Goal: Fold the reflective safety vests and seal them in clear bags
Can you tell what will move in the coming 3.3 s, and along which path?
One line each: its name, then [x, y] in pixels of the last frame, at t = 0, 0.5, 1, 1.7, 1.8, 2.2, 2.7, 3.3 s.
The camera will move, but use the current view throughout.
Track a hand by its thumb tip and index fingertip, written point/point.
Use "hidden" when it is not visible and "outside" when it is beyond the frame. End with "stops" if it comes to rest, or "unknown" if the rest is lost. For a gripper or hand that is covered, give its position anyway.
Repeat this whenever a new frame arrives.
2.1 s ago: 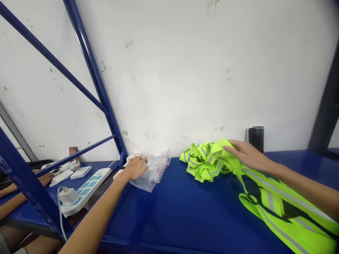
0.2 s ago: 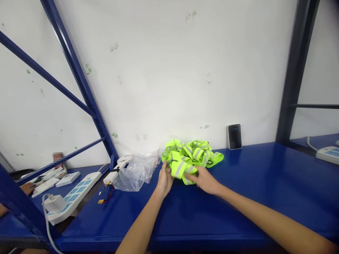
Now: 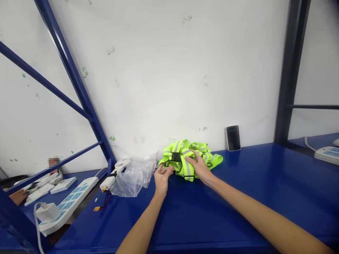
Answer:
neon reflective strap vest: [179, 162] [181, 172] [186, 176] [186, 185] [187, 181] [194, 178] [188, 178] [171, 184]
left hand: [171, 167]/[167, 164] [168, 171]/[164, 170] [175, 178]/[181, 160] [179, 141]/[168, 127] unknown
right hand: [187, 157]/[187, 153] [187, 163]/[187, 155] [195, 160]/[189, 148] [187, 159]/[178, 145] [187, 148]/[183, 138] [192, 134]/[195, 123] [194, 138]/[195, 131] [191, 166]/[179, 158]

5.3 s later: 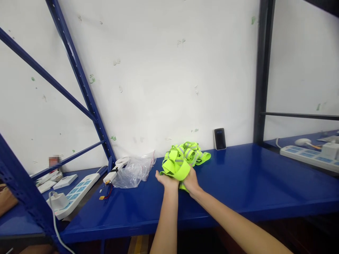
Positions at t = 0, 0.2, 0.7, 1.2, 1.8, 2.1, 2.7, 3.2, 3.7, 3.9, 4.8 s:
neon reflective strap vest: [176, 167] [177, 171] [177, 162] [176, 167] [171, 168] [171, 170] [178, 171] [182, 173] [179, 192] [180, 197] [180, 182]
right hand: [180, 166]/[181, 162] [187, 159]/[185, 150] [191, 149]/[190, 149] [180, 153]/[181, 154] [182, 156]/[181, 153] [181, 162]/[182, 158] [183, 169]/[179, 164] [189, 167]/[182, 155] [196, 174]/[182, 168] [195, 179]/[181, 174] [186, 195]/[186, 165]

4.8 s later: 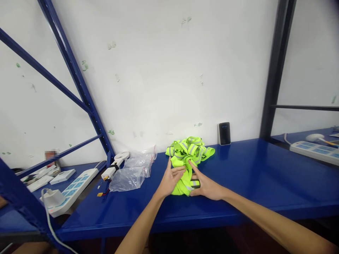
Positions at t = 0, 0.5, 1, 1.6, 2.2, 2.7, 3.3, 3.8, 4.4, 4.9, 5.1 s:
neon reflective strap vest: [182, 180] [186, 184] [184, 186] [182, 186] [168, 184] [170, 165] [176, 165] [177, 171] [173, 175] [174, 179] [176, 182]
left hand: [184, 172]/[175, 157] [181, 167]/[186, 168] [178, 165]/[184, 168] [179, 172]/[184, 174] [162, 166]/[172, 164] [163, 163]/[169, 163] [176, 185]/[180, 171] [175, 176]/[165, 162] [171, 171]/[165, 166] [171, 174]/[166, 169] [173, 174]/[173, 175]
right hand: [190, 194]/[189, 161] [191, 199]/[184, 165] [187, 199]/[182, 167] [189, 194]/[176, 171] [177, 183]/[170, 175] [173, 165]/[176, 162] [180, 161]/[183, 161] [178, 169]/[177, 169] [173, 168]/[172, 163] [174, 178]/[171, 168] [176, 180]/[170, 164]

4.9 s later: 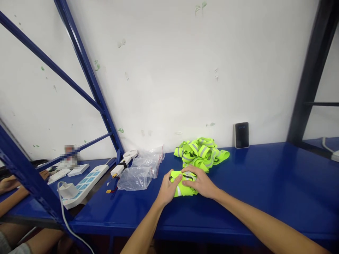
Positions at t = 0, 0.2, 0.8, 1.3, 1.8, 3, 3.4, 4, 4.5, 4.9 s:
neon reflective strap vest: [183, 183] [185, 187] [183, 184] [185, 177] [184, 182] [186, 185] [187, 187] [180, 184] [179, 184] [171, 183]
clear zip bag: [134, 179] [134, 179] [139, 177] [154, 178] [155, 183] [153, 184] [153, 187] [152, 187] [154, 188] [162, 185]
left hand: [179, 177]/[175, 171] [182, 178]/[181, 178] [153, 192]/[149, 162] [159, 192]/[157, 166] [175, 196]/[171, 170] [183, 200]/[178, 170] [187, 205]/[181, 171] [179, 199]/[177, 173] [182, 198]/[178, 173] [193, 195]/[189, 173]
right hand: [183, 182]/[180, 171] [185, 185]/[179, 167] [183, 176]/[179, 173] [185, 168]/[183, 166] [183, 175]/[180, 171] [184, 177]/[181, 176] [184, 179]/[181, 175] [185, 184]/[183, 173] [180, 183]/[180, 174] [183, 179]/[187, 175]

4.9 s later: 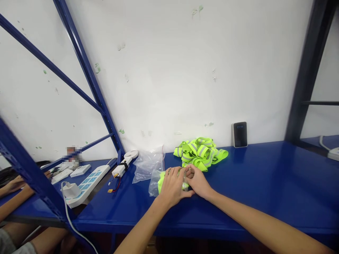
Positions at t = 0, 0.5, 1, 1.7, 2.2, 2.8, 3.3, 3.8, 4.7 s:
neon reflective strap vest: [171, 181] [158, 187] [166, 195] [167, 194] [181, 199] [189, 204] [189, 206] stops
clear zip bag: [162, 183] [159, 187] [170, 195] [171, 194] [180, 198] [188, 204] [188, 206] stops
left hand: [192, 193]/[187, 171] [194, 190]/[192, 169] [180, 170]/[177, 177] [179, 173]/[180, 178] [180, 167]/[180, 173] [183, 175]/[182, 178] [184, 176]/[182, 178] stops
right hand: [182, 178]/[185, 173] [183, 174]/[181, 183] [179, 185]/[183, 186] [182, 186]/[183, 181] [183, 174]/[185, 176] [184, 177]/[186, 183] stops

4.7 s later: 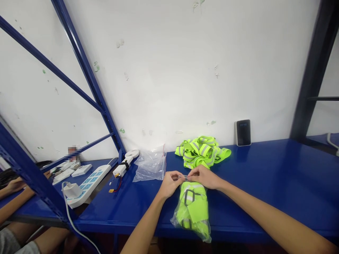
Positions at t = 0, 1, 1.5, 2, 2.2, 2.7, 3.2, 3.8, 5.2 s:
neon reflective strap vest: [193, 207] [193, 208] [193, 208] [192, 209] [192, 211] [191, 207] [262, 196] [261, 161] [271, 159]
clear zip bag: [192, 207] [192, 208] [192, 208] [191, 208] [191, 210] [191, 206] [262, 195] [261, 159] [276, 160]
neon reflective strap vest: [201, 152] [201, 152] [201, 152] [201, 152] [201, 152] [201, 152] [201, 152] [201, 152] [172, 160]
left hand: [187, 178]/[185, 179] [187, 178]/[185, 179] [186, 177]/[184, 180] [187, 179]/[184, 181] [186, 177]/[182, 181] [189, 179]/[186, 183] [181, 175]/[181, 180] [187, 177]/[189, 180] [162, 122]/[165, 124]
right hand: [187, 179]/[187, 182] [186, 179]/[187, 182] [186, 178]/[188, 182] [186, 180]/[188, 183] [191, 180]/[194, 185] [206, 185]/[217, 194] [286, 186]/[302, 199] [258, 151]/[267, 155] [191, 178]/[184, 157]

